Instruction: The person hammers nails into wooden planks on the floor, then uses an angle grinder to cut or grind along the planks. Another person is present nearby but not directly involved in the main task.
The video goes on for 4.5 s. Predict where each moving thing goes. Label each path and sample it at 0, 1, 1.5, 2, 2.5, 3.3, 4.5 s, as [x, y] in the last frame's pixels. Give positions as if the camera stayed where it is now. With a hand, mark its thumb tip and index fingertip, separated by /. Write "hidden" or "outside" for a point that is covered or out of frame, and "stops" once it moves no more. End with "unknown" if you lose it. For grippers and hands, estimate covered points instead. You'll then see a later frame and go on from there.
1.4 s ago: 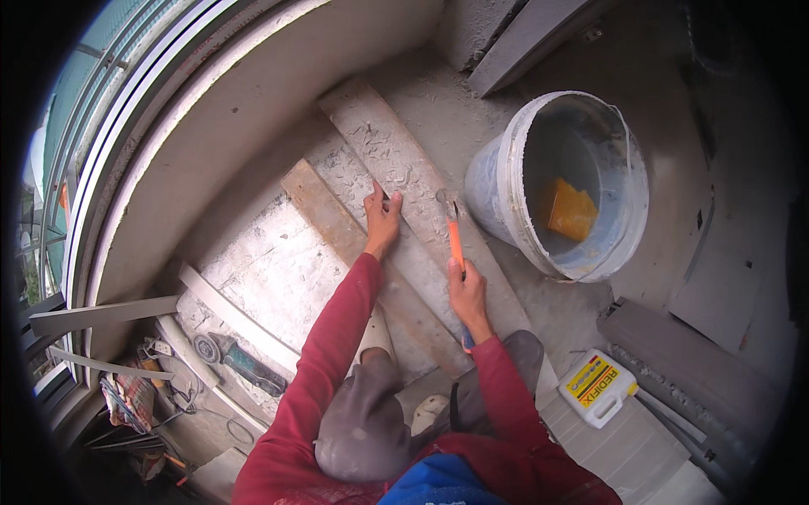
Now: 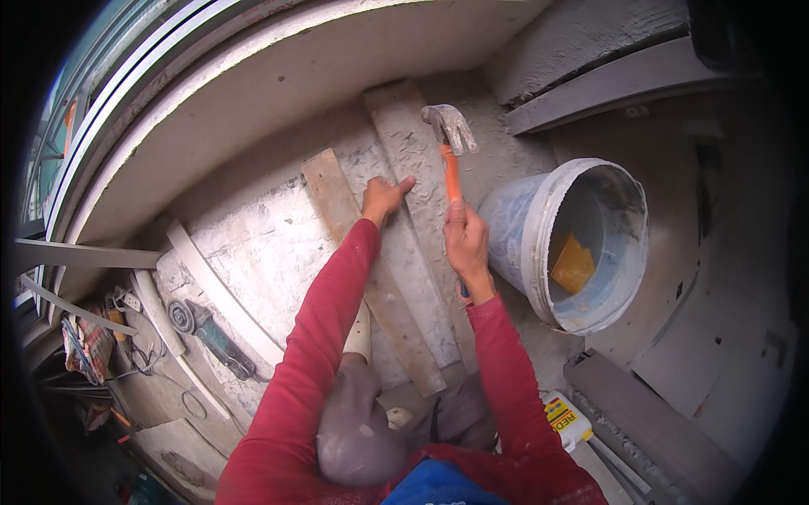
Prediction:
claw hammer with orange and dark blue handle: [453, 181] [518, 189] [506, 192] [474, 175] [459, 173] [559, 195] [445, 177]
right hand: [455, 205]/[449, 225] [489, 216]/[463, 214] [483, 208]/[462, 209] [457, 186]/[448, 198] [451, 181]/[441, 188] [510, 208]/[470, 197] [450, 186]/[449, 220]

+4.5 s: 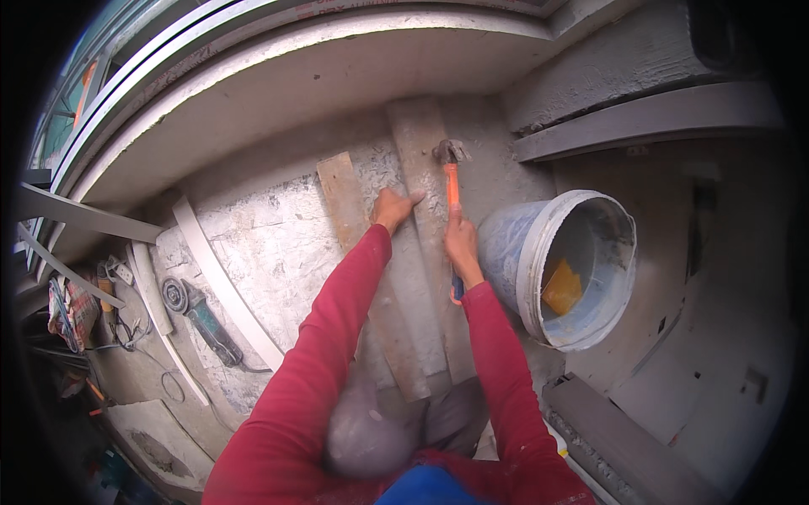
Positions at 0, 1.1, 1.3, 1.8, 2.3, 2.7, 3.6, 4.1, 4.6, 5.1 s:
claw hammer with orange and dark blue handle: [453, 193] [499, 172] [444, 193] [448, 184] [460, 186] [466, 186] [456, 302] [452, 292] [438, 202] [442, 191]
left hand: [422, 195]/[397, 204] [422, 196]/[398, 207] [423, 193]/[398, 203] [424, 194]/[400, 205] [423, 194]/[398, 204] [424, 193]/[400, 203] [424, 211]/[409, 194] [427, 218]/[405, 198] [427, 220]/[413, 231] [427, 224]/[414, 234]
right hand: [457, 202]/[450, 234] [480, 201]/[455, 227] [449, 195]/[443, 227] [448, 186]/[446, 216] [462, 193]/[453, 223] [467, 199]/[454, 230] [436, 319]/[458, 324] [439, 299]/[446, 310] [437, 204]/[443, 223] [452, 197]/[446, 222]

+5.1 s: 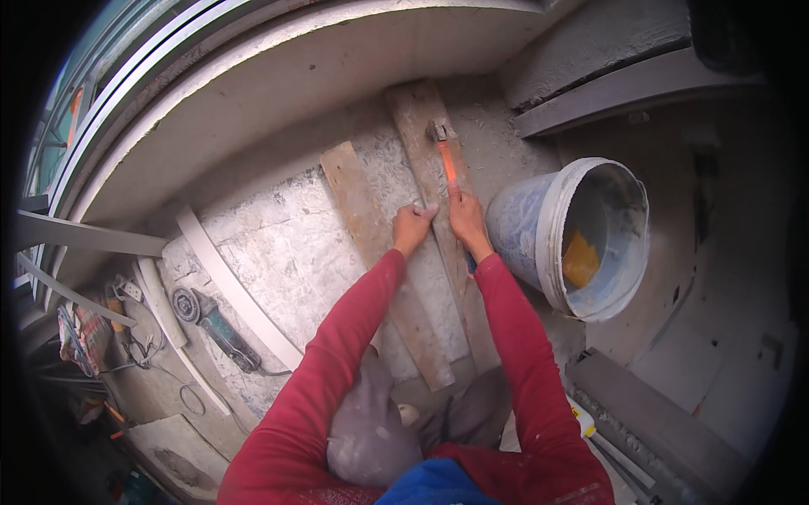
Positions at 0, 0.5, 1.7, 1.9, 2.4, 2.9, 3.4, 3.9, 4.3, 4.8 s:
claw hammer with orange and dark blue handle: [450, 172] [490, 311] [464, 326] [464, 326] [471, 330] [530, 341] stops
left hand: [436, 207]/[424, 220] [438, 221]/[418, 215] [451, 273]/[428, 249] [451, 274]/[430, 248] [442, 256]/[423, 234] [430, 249]/[409, 233] [418, 242]/[407, 237] [415, 242]/[398, 225] [407, 243]/[394, 226] [423, 272]/[417, 256]
right hand: [461, 176]/[456, 203] [480, 315]/[483, 329] [461, 342]/[484, 335] [463, 341]/[485, 334] [472, 341]/[491, 335] [522, 352]/[531, 354] [537, 373]/[535, 375] [541, 387]/[535, 385] [526, 389]/[526, 390] [536, 387]/[529, 385]

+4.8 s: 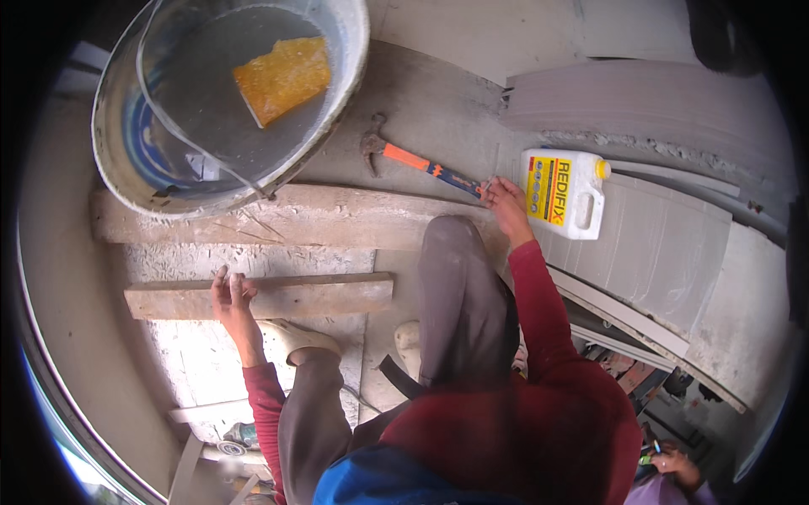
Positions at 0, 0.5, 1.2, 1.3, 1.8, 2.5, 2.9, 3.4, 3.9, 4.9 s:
claw hammer with orange and dark blue handle: [415, 162] [415, 162] [414, 147] [416, 148] [419, 182] [293, 221] [288, 237] [294, 223] [281, 244] [327, 261]
small metal nail: hidden [288, 252] [217, 207] [221, 203] [235, 201] [240, 195] [242, 194] hidden hidden hidden
left hand: [237, 275]/[229, 264] [278, 250]/[291, 251] [219, 208]/[216, 200] [224, 208]/[221, 201] [239, 208]/[228, 198] [243, 203]/[232, 193] [248, 207]/[232, 194] [210, 219]/[189, 225] [204, 209]/[199, 228] [205, 209]/[199, 230]
right hand: [494, 180]/[487, 184] [298, 252]/[299, 252] [413, 159]/[426, 143] [417, 157]/[431, 143] [414, 187]/[425, 180] [302, 234]/[323, 241] [286, 244]/[304, 241] [302, 231]/[324, 235] [290, 258]/[308, 255] [321, 283]/[323, 268]

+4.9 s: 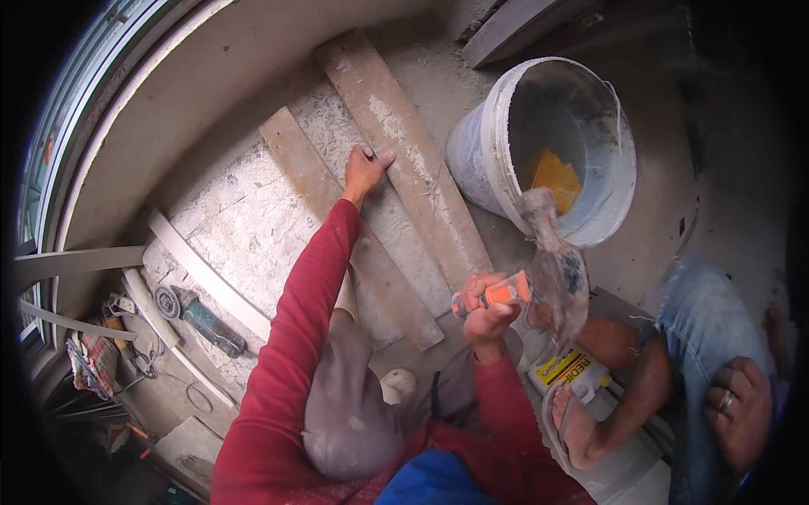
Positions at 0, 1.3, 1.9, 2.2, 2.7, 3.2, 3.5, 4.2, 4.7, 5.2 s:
claw hammer with orange and dark blue handle: [506, 293] [464, 252] [515, 266] [456, 236] [452, 243] [453, 240] [606, 325] [505, 269] [570, 338] [602, 326]
right hand: [491, 300]/[467, 290] [467, 258]/[455, 272] [522, 279]/[486, 285] [455, 236]/[448, 257] [452, 240]/[444, 263] [457, 236]/[450, 251] [555, 306]/[510, 273] [497, 271]/[477, 257] [534, 324]/[501, 267] [555, 326]/[510, 276]

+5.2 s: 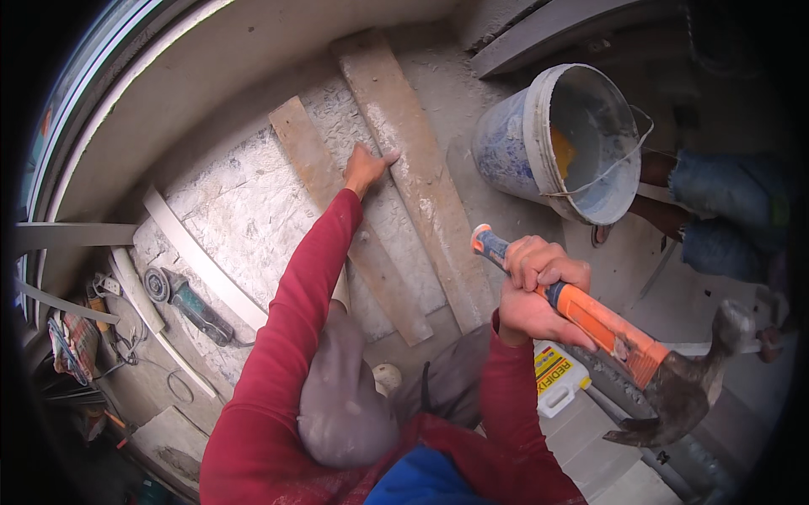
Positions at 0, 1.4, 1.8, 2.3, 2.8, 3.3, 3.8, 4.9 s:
claw hammer with orange and dark blue handle: [594, 318] [507, 235] [448, 241] [460, 240] [501, 242] [495, 247] stops
left hand: [398, 155]/[365, 152] [399, 160]/[366, 156] [397, 152]/[365, 149] [397, 156]/[370, 150] [376, 171]/[360, 154] [355, 187]/[303, 173] [355, 187]/[302, 170] unknown
right hand: [550, 319]/[508, 274] [499, 244]/[473, 254] [446, 236]/[441, 253] [455, 252]/[457, 259] [499, 255]/[511, 262] [427, 244]/[471, 210] [426, 243]/[467, 202] [422, 240]/[463, 196]

